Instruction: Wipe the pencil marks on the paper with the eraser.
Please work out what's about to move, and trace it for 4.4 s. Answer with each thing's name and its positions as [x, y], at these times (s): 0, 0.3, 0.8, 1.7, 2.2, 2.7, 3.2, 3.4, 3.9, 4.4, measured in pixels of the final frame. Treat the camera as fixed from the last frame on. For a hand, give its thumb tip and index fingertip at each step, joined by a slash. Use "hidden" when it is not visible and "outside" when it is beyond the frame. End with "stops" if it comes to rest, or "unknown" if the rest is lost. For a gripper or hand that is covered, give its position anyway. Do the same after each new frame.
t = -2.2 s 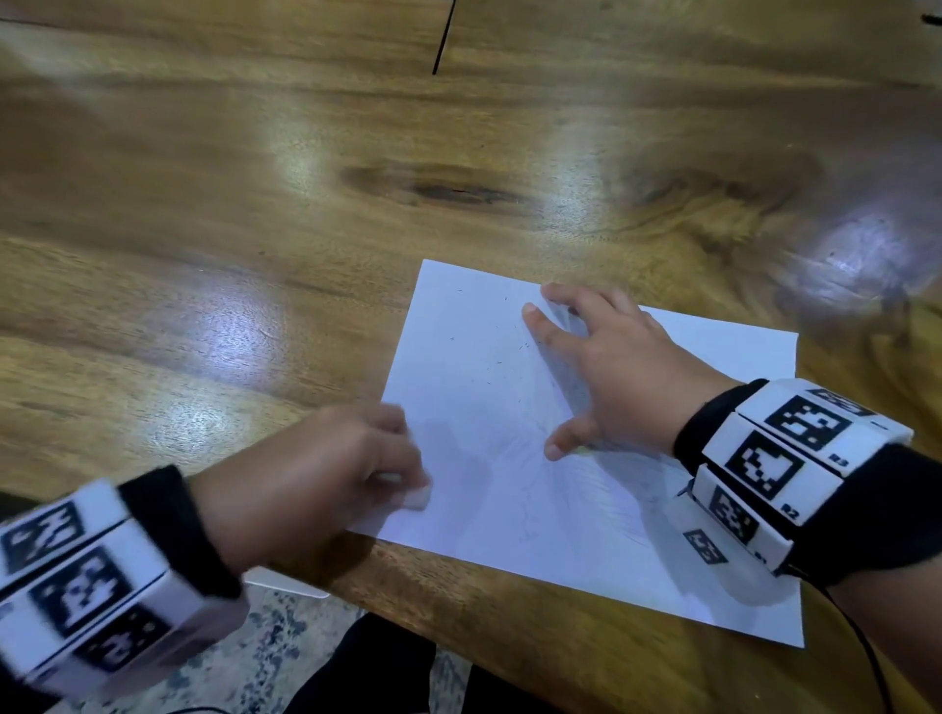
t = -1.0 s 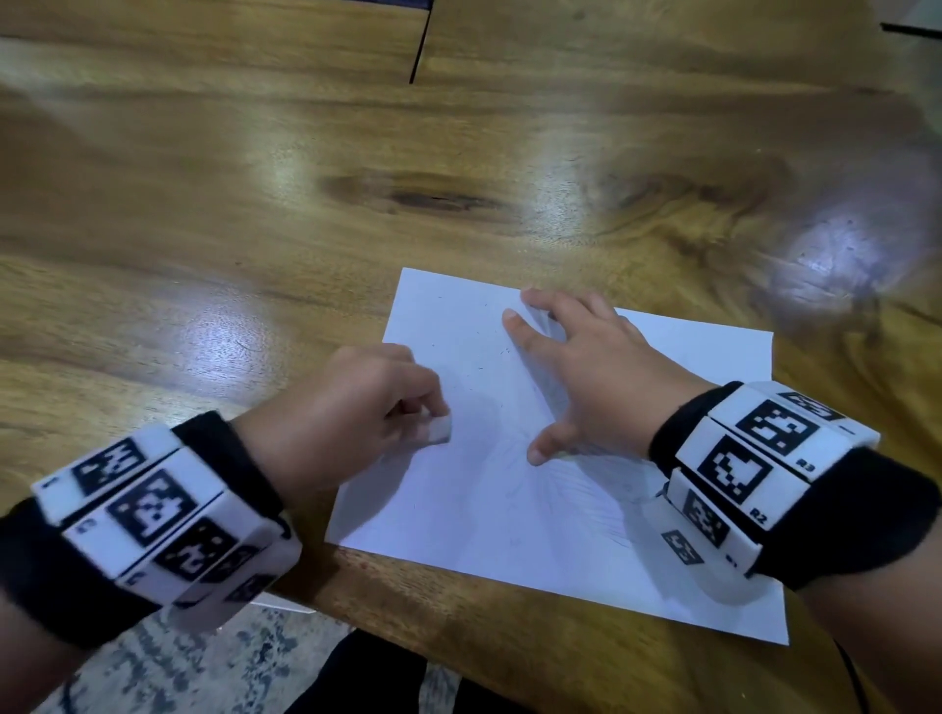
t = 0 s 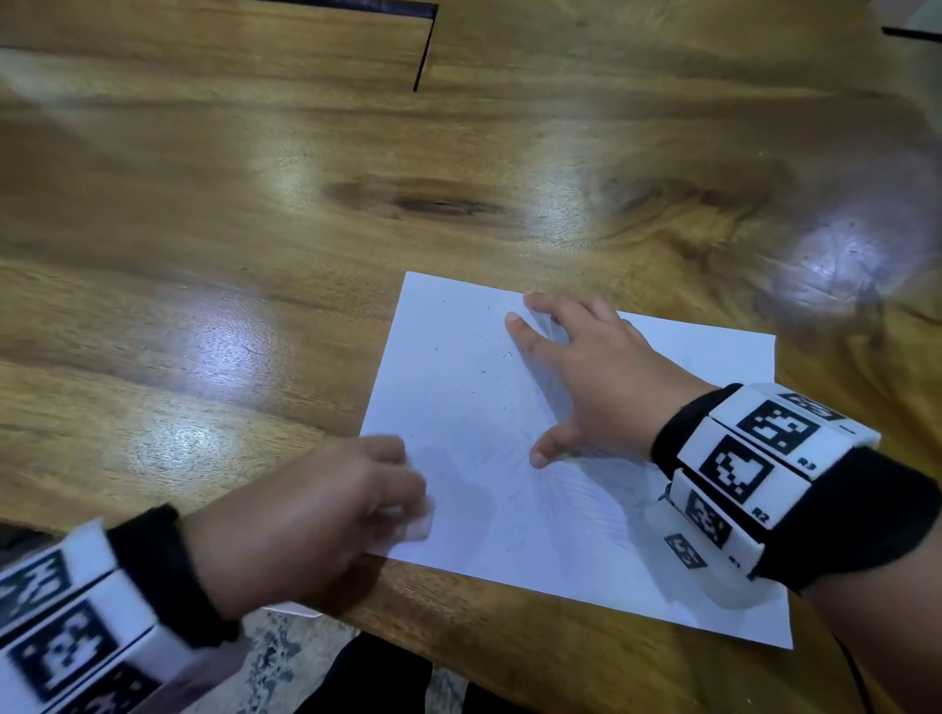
small white eraser: [418, 523] [464, 381] [474, 360] [489, 427] [477, 389] [487, 441] [441, 503] [452, 421] [407, 524] [387, 485]
left hand: [427, 520]/[412, 528] [468, 371]/[474, 357] [477, 354]/[488, 342] [480, 411]/[500, 405] [495, 386]/[486, 380] [489, 445]/[469, 458] [447, 493]/[411, 504] [458, 418]/[435, 428] [404, 510]/[379, 523] [399, 480]/[373, 496]

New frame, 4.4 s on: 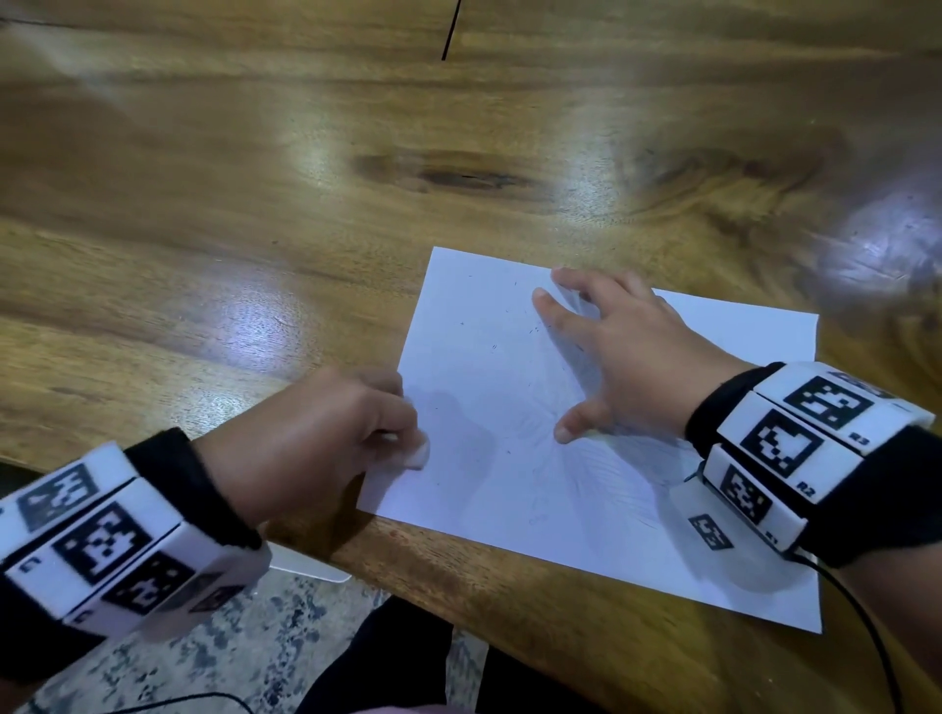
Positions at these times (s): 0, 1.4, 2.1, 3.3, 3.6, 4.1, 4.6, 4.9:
small white eraser: [414, 455] [503, 344] [534, 321] [521, 368] [515, 356] [513, 370] [531, 412] [548, 367]
left hand: [426, 451]/[400, 466] [481, 331]/[506, 335] [547, 314]/[535, 310] [524, 364]/[510, 368] [528, 363]/[509, 363] [529, 369]/[510, 372] [528, 410]/[507, 415] [560, 366]/[553, 361]
right hand: [541, 438]/[529, 285] [601, 442]/[593, 287] [598, 436]/[575, 291] stops

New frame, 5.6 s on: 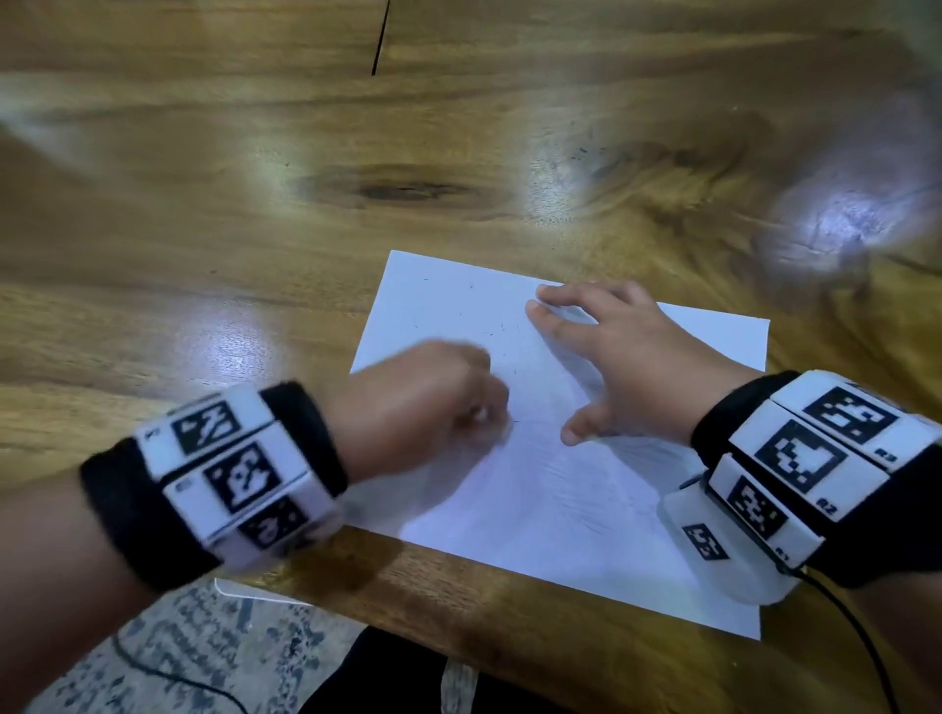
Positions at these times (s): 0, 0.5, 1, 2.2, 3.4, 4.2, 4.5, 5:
small white eraser: [497, 428] [496, 449] [482, 487] [449, 401] [514, 414] [506, 494] [512, 383] [533, 372]
left hand: [491, 432]/[488, 443] [484, 458]/[487, 467] [466, 501]/[465, 502] [456, 406]/[438, 414] [523, 415]/[514, 429] [474, 517]/[489, 512] [509, 376]/[512, 379] [532, 366]/[536, 358]
right hand: [553, 438]/[521, 296] [553, 439]/[521, 297] [553, 438]/[521, 298] [554, 438]/[521, 297] [552, 439]/[520, 295] [560, 428]/[546, 278] [576, 432]/[563, 285] [577, 432]/[565, 285]

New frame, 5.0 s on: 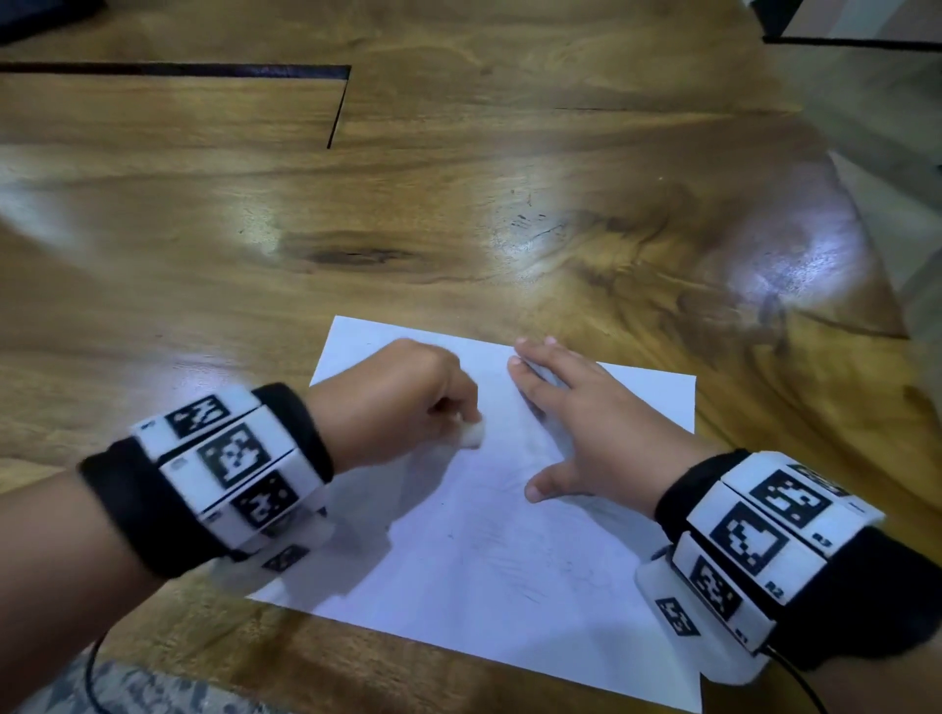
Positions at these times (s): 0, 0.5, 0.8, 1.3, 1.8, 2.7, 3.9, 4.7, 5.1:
small white eraser: [469, 433] [476, 408] [454, 485] [437, 516] [444, 512] [505, 377] [463, 535] [442, 548] [455, 543]
left hand: [468, 426]/[473, 418] [475, 403]/[480, 403] [458, 482]/[425, 490] [434, 519]/[408, 526] [444, 509]/[426, 520] [504, 363]/[515, 351] [469, 534]/[445, 538] [440, 557]/[430, 573] [456, 545]/[436, 557]
right hand: [513, 492]/[500, 346] [512, 489]/[496, 347] [512, 490]/[497, 348] [512, 488]/[499, 346] [510, 495]/[487, 354] [520, 508]/[526, 354] stops

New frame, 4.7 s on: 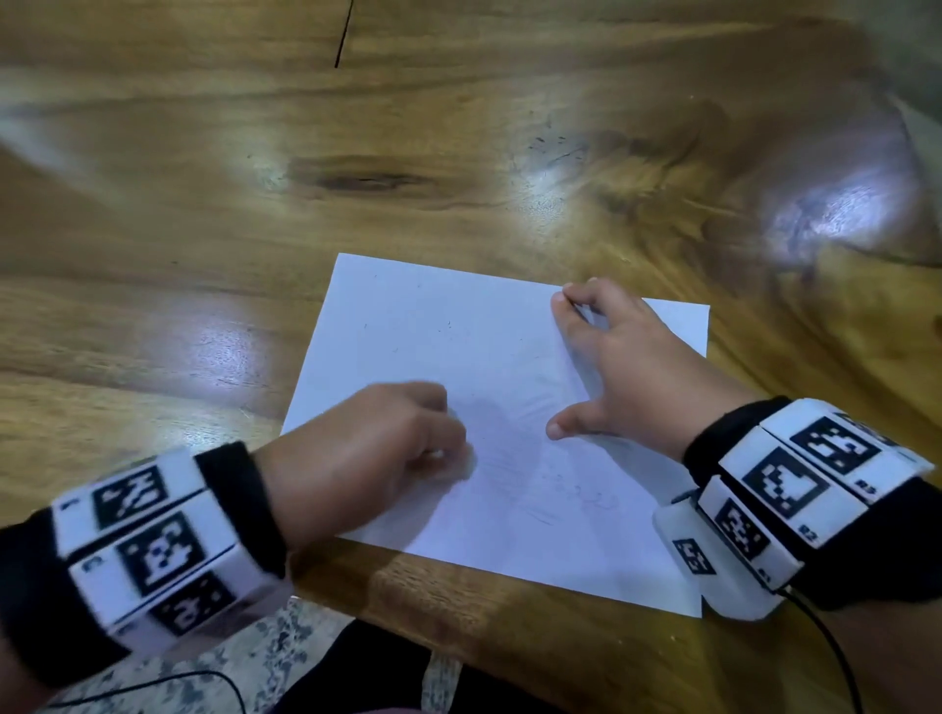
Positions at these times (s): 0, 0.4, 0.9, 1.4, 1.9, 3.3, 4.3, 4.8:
small white eraser: [456, 462] [468, 457] [481, 498] [471, 505] [453, 443] [523, 336] [545, 337] [528, 403]
left hand: [454, 471]/[444, 483] [469, 459]/[450, 469] [465, 497]/[459, 511] [462, 500]/[465, 507] [467, 448]/[452, 455] [530, 329]/[534, 318] [540, 331]/[554, 327] [510, 393]/[521, 399]
right hand: [536, 430]/[548, 282] [534, 433]/[545, 284] [534, 431]/[545, 284] [534, 431]/[545, 282] [534, 430]/[545, 284] [552, 427]/[573, 285] [551, 431]/[566, 292] [552, 430]/[576, 288]

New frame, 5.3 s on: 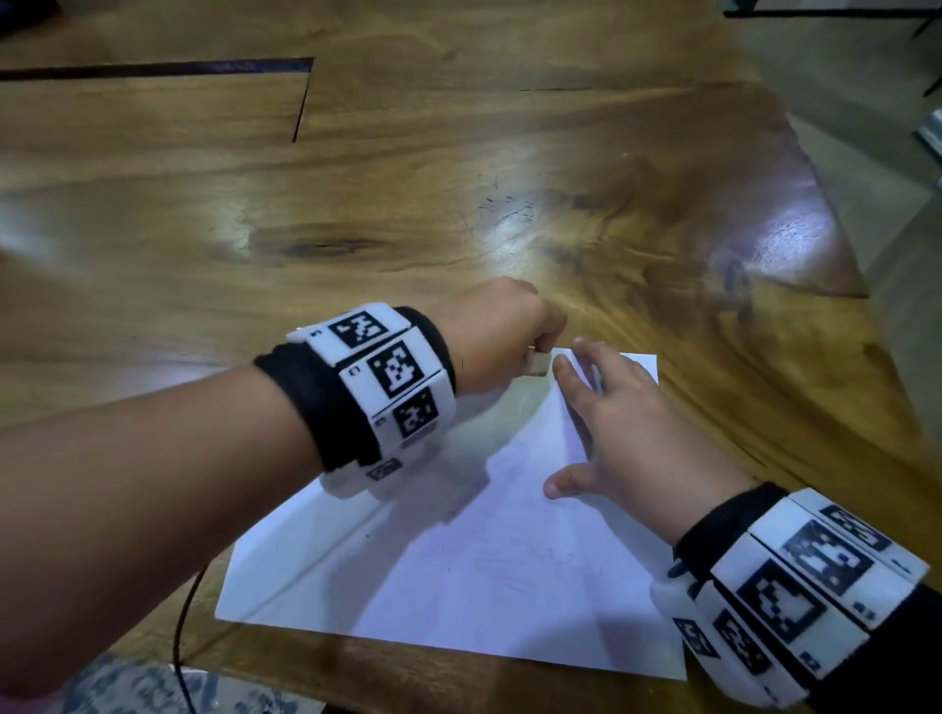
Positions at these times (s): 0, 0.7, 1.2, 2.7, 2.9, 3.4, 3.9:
small white eraser: [536, 362] [516, 444] [514, 466] [484, 477] [508, 396] [503, 434] [512, 408]
left hand: [542, 351]/[544, 343] [506, 435]/[500, 438] [500, 458]/[489, 464] [478, 464]/[481, 468] [521, 396]/[506, 396] [503, 423]/[499, 431] [520, 403]/[522, 393]

